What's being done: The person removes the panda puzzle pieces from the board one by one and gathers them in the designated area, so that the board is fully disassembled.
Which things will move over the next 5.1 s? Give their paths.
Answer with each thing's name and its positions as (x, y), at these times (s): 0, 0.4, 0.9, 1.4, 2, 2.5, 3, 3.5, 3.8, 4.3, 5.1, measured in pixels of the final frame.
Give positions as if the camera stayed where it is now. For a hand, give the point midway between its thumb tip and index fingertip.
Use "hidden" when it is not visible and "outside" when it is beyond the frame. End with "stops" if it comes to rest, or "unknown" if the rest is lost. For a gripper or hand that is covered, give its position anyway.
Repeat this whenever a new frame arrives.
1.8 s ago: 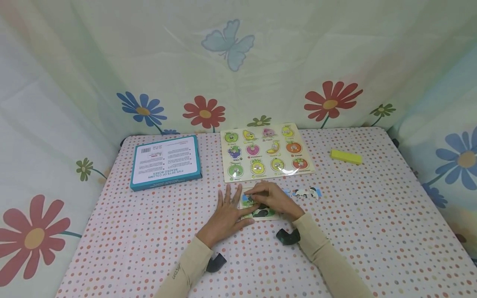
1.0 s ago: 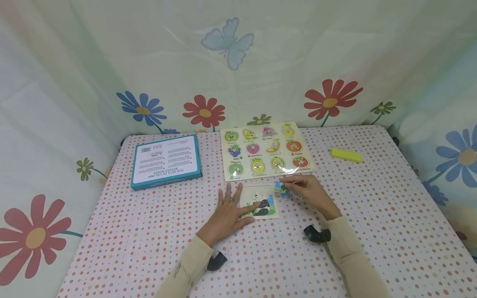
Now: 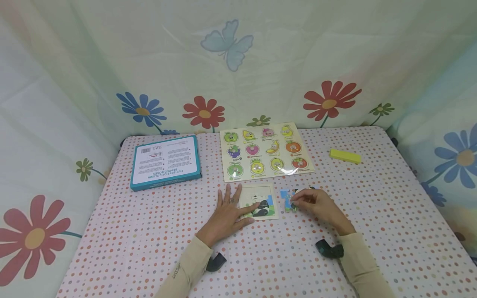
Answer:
right hand: (305, 202) (304, 204) (302, 203) (303, 202) (303, 201) (286, 193) (269, 195) stops

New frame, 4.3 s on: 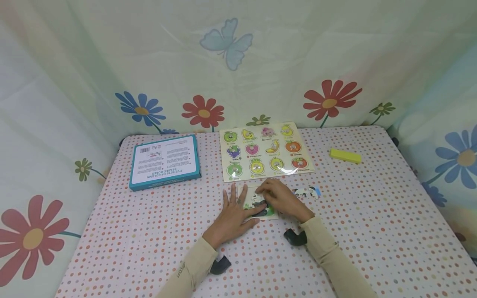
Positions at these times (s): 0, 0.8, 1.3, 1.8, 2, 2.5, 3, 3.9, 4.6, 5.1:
black and white puzzle piece: (257, 200) (257, 201) (257, 200) (257, 199) (257, 200) (257, 197) (265, 192) (297, 196) (302, 199) (303, 203)
right hand: (270, 194) (268, 196) (268, 196) (269, 196) (269, 196) (270, 193) (278, 188) (311, 192) (318, 198) (318, 202)

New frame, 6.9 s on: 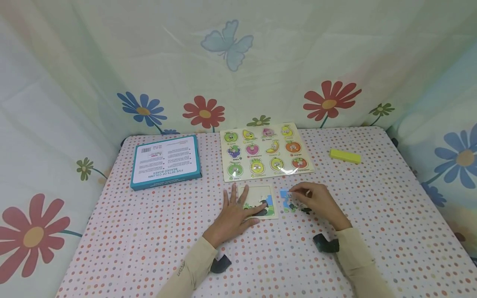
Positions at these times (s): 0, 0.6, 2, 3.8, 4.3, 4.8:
right hand: (302, 193) (274, 195) (276, 197) (275, 200) (276, 198) (278, 196)

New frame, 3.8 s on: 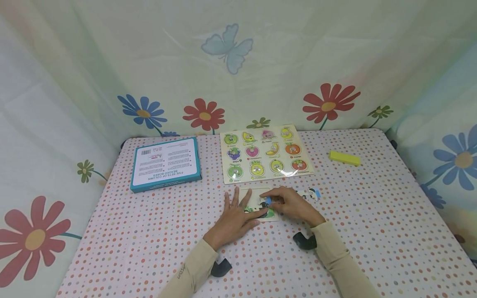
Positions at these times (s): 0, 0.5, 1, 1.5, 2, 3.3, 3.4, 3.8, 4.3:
blue and black puzzle piece: (266, 202) (266, 200) (267, 198) (274, 193) (290, 192) (322, 202) stops
right hand: (275, 202) (276, 200) (278, 197) (283, 193) (300, 194) (333, 201) stops

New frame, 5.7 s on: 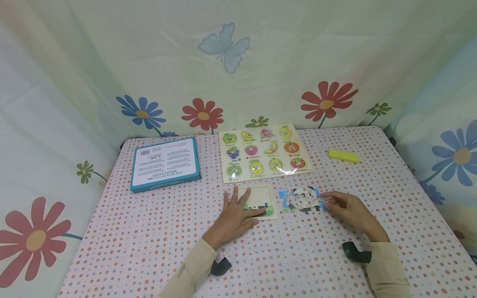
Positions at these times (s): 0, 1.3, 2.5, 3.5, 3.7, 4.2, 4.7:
right hand: (332, 199) (259, 197) (259, 200) (257, 200) (256, 201) (255, 201) (257, 196)

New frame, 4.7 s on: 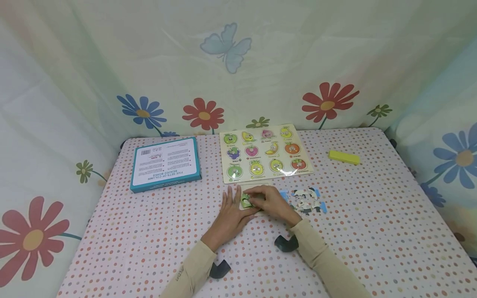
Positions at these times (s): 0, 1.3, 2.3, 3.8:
green corner puzzle piece: (247, 200) (267, 193) (291, 215) (290, 224)
right hand: (258, 197) (279, 187) (304, 210) (305, 217)

